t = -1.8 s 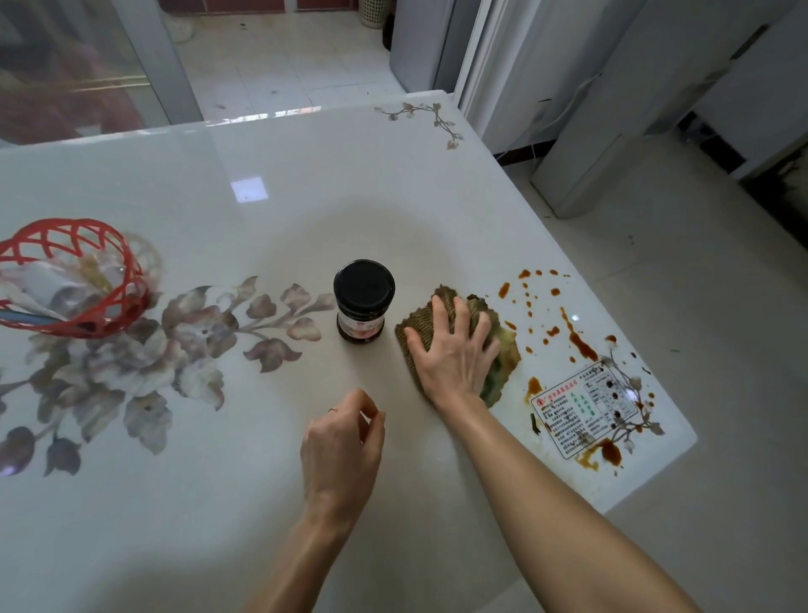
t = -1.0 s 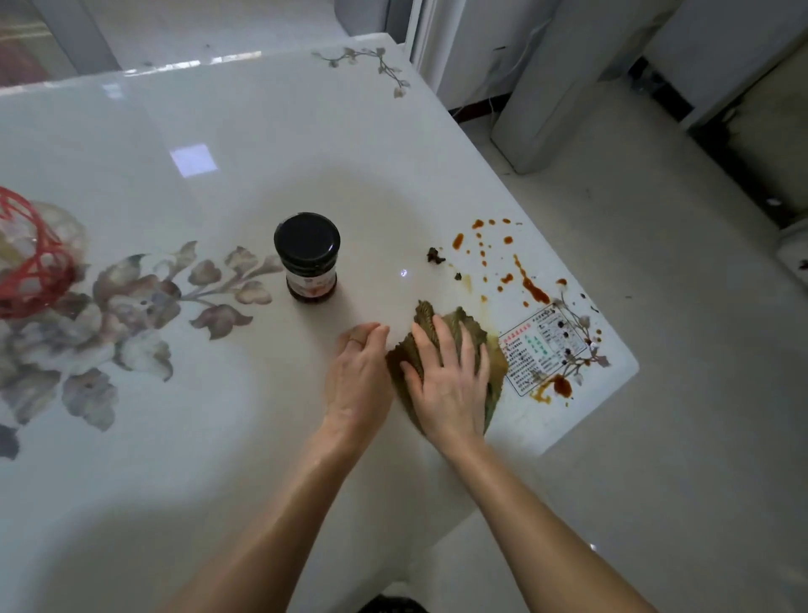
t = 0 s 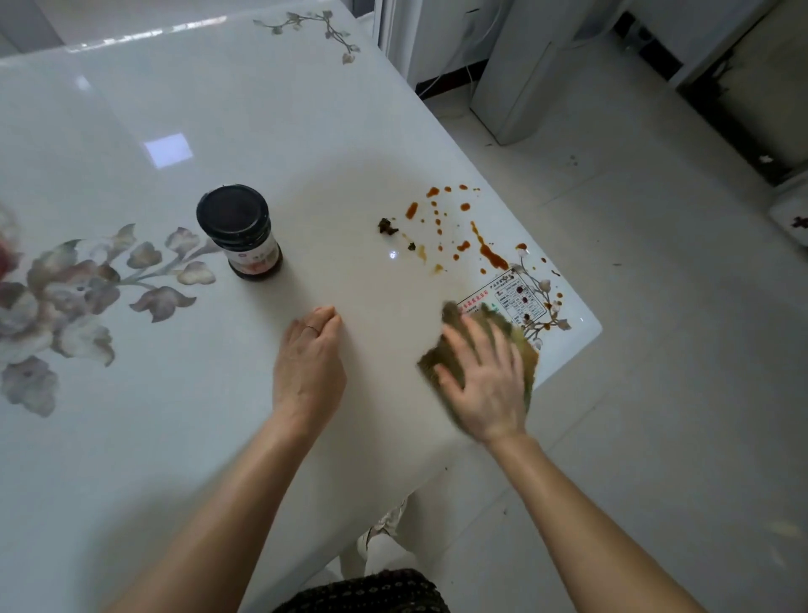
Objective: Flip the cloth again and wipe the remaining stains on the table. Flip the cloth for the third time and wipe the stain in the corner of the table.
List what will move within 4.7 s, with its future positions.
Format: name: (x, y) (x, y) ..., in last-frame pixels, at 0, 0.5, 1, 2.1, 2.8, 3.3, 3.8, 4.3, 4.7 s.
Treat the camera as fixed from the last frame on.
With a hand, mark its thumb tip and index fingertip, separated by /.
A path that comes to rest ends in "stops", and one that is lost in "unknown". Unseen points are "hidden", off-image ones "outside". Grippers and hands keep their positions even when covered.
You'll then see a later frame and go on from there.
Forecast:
olive green cleaning cloth: (480, 364) (515, 342) (503, 321) (406, 293) (394, 270) (401, 259) (405, 265) (451, 240) (468, 242)
left hand: (314, 356)/(334, 325) (330, 362)/(333, 337) (345, 358)/(341, 332) (333, 347)/(338, 329) (322, 320)/(324, 282) (370, 285)/(379, 272) (391, 259)/(403, 240) (411, 257)/(378, 230) (398, 246)/(394, 243)
right hand: (438, 363)/(450, 327) (477, 342)/(478, 311) (471, 325)/(467, 289) (383, 313)/(374, 266) (361, 280)/(363, 251) (377, 270)/(381, 222) (401, 254)/(401, 227) (500, 208)/(479, 204) (524, 217)/(507, 221)

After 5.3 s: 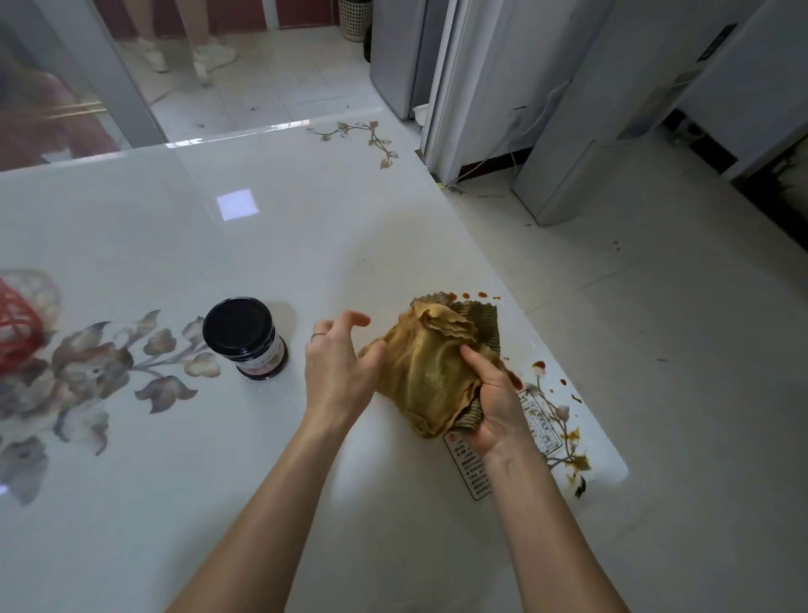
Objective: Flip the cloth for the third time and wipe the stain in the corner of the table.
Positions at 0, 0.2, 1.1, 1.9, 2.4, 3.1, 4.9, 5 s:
olive green cleaning cloth: (442, 363) (447, 341) (383, 455) (396, 493) (387, 519) (458, 480) (345, 408) (358, 406)
left hand: (384, 336)/(372, 320) (359, 336)/(363, 334) (287, 399)/(300, 378) (270, 457)/(291, 430) (275, 471)/(293, 448) (296, 472)/(314, 448) (236, 424)/(242, 393) (210, 437)/(215, 402)
right hand: (451, 341)/(444, 333) (446, 332)/(449, 305) (326, 463)/(337, 407) (358, 512)/(347, 454) (332, 557)/(345, 476) (417, 489)/(421, 430) (299, 414)/(311, 369) (311, 412)/(327, 368)

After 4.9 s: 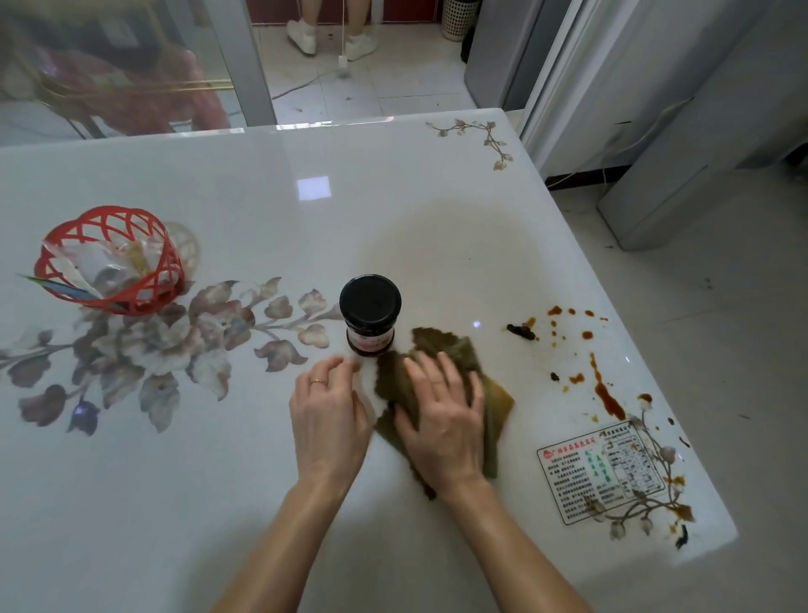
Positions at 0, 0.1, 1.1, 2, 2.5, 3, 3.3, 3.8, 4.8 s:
olive green cleaning cloth: (442, 402) (455, 403) (477, 355) (524, 327) (574, 331) (588, 347) (592, 382) (620, 396) (647, 499)
left hand: (344, 397)/(351, 369) (322, 404)/(324, 373) (317, 407)/(318, 377) (432, 354)/(440, 312) (451, 356)/(455, 316) (457, 362)/(457, 319) (459, 362)/(457, 318) (474, 374)/(475, 328) (470, 405)/(471, 364)
right hand: (398, 400)/(412, 358) (409, 400)/(426, 359) (437, 358)/(443, 321) (485, 317)/(503, 285) (539, 309)/(568, 286) (555, 323)/(589, 302) (556, 359)/(590, 333) (582, 368)/(618, 347) (608, 455)/(650, 438)

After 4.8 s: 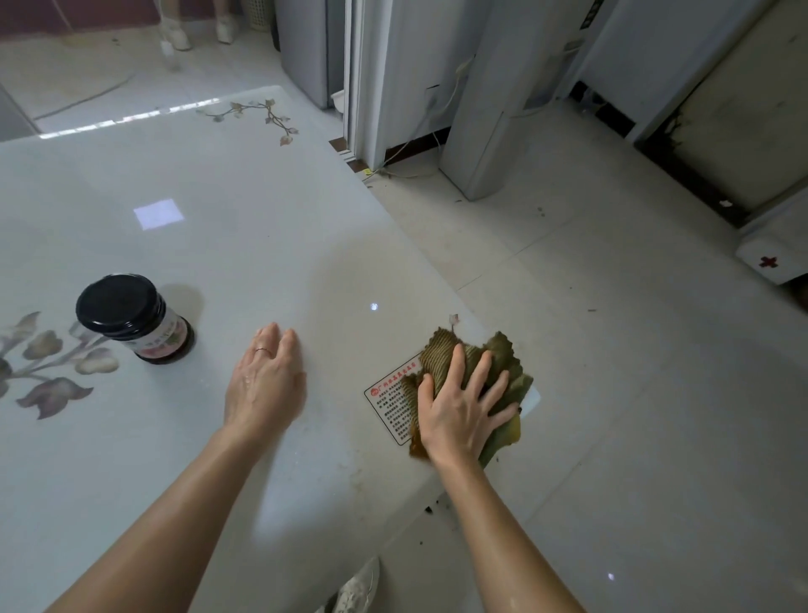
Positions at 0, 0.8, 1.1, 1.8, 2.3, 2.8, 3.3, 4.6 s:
olive green cleaning cloth: (466, 397) (489, 396) (440, 453) (395, 423) (329, 390) (319, 443) (408, 461) outside
left hand: (292, 374)/(286, 335) (297, 408)/(282, 356) (311, 413)/(295, 366) (243, 459)/(254, 445) (207, 459)/(187, 478) (170, 479)/(189, 439) (181, 495)/(201, 456) outside
right hand: (427, 372)/(460, 346) (466, 372)/(503, 357) (401, 437)/(435, 413) (364, 425)/(363, 384) (295, 399)/(289, 358) (278, 465)/(273, 416) (364, 449)/(385, 410) (148, 600)/(225, 550)

